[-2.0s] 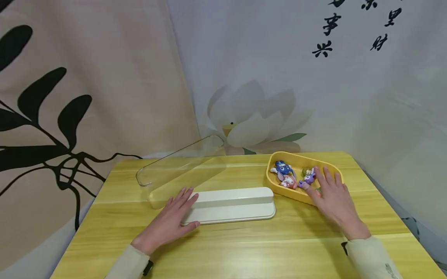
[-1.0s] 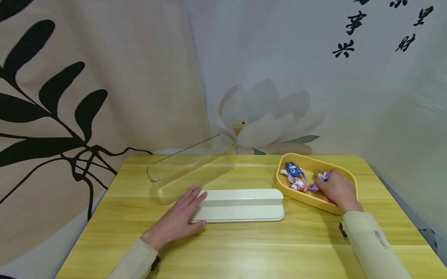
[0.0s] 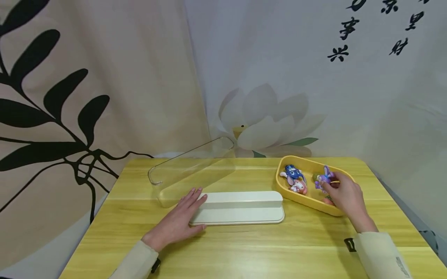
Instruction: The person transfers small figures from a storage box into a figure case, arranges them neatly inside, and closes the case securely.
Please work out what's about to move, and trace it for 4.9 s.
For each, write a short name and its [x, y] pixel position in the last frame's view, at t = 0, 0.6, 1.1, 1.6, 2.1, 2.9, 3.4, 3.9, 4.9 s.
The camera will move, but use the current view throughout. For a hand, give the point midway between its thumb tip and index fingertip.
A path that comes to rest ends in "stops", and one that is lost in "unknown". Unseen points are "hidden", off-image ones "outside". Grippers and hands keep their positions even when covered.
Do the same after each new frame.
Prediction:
purple rabbit figure: [324, 179] [323, 182] [296, 188] [252, 197] [212, 204] [202, 210] stops
left hand: [201, 210] [198, 210] [197, 210] [191, 212] [191, 212] [191, 212] [193, 212] stops
right hand: [319, 181] [318, 183] [294, 187] [248, 196] [207, 205] [200, 209] [211, 204] [249, 194] [316, 186]

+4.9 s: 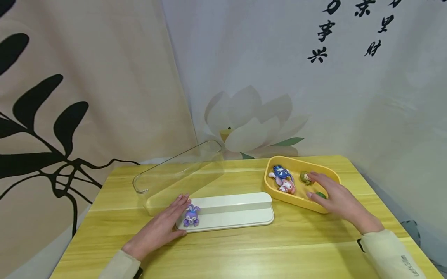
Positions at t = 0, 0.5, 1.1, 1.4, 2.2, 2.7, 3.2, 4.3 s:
pink and green pig figure: [318, 196] [318, 196] [317, 197] [313, 195] [310, 192] [309, 193] [315, 186] [286, 189]
right hand: [303, 184] [308, 190] [309, 199] [305, 196] [304, 193] [301, 194] [306, 187] [280, 191]

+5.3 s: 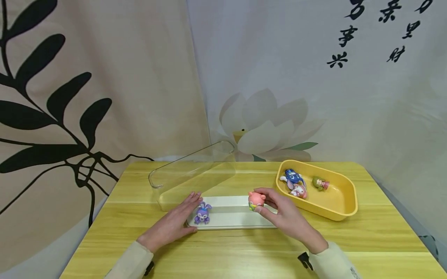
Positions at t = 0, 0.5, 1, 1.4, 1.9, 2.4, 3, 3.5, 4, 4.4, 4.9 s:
pink and green pig figure: [256, 201] [235, 206] [224, 210] [219, 213] stops
right hand: [251, 200] [229, 205] [217, 208] [213, 211] [212, 214] [212, 213] [215, 211] [247, 194] [280, 182] [298, 178] [305, 178]

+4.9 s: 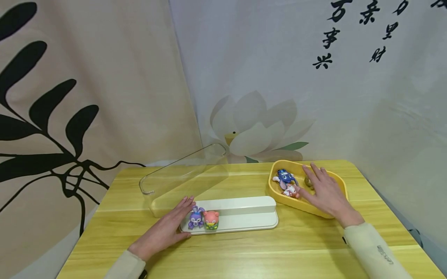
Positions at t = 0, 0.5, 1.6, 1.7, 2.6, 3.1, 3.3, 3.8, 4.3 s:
olive-haired doll figure: [309, 182] [309, 182] [308, 185] [308, 185] [312, 184] [306, 185] [297, 189] [272, 202] [251, 207]
right hand: [297, 178] [297, 179] [299, 182] [300, 181] [302, 184] [299, 184] [289, 186] [266, 199] [246, 204]

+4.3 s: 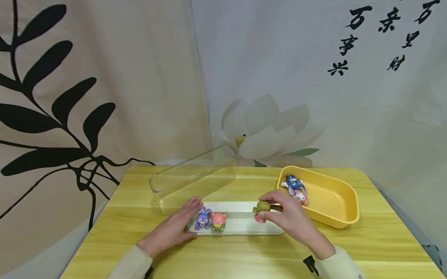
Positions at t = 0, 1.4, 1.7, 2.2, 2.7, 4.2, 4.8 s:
olive-haired doll figure: [262, 211] [236, 221] stops
right hand: [254, 208] [228, 220] [227, 221] [226, 223] [231, 221] [291, 183] [303, 182]

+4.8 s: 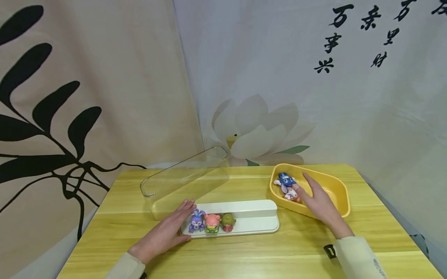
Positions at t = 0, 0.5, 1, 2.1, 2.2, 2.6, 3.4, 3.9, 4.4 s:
pink and white rabbit figure: [292, 195] [292, 195] [291, 195] [299, 183] [298, 184] [285, 192] [260, 210] [248, 216] [246, 219]
right hand: [295, 179] [293, 184] [289, 196] [293, 182] [292, 182] [278, 188] [251, 210] [242, 216] [239, 219]

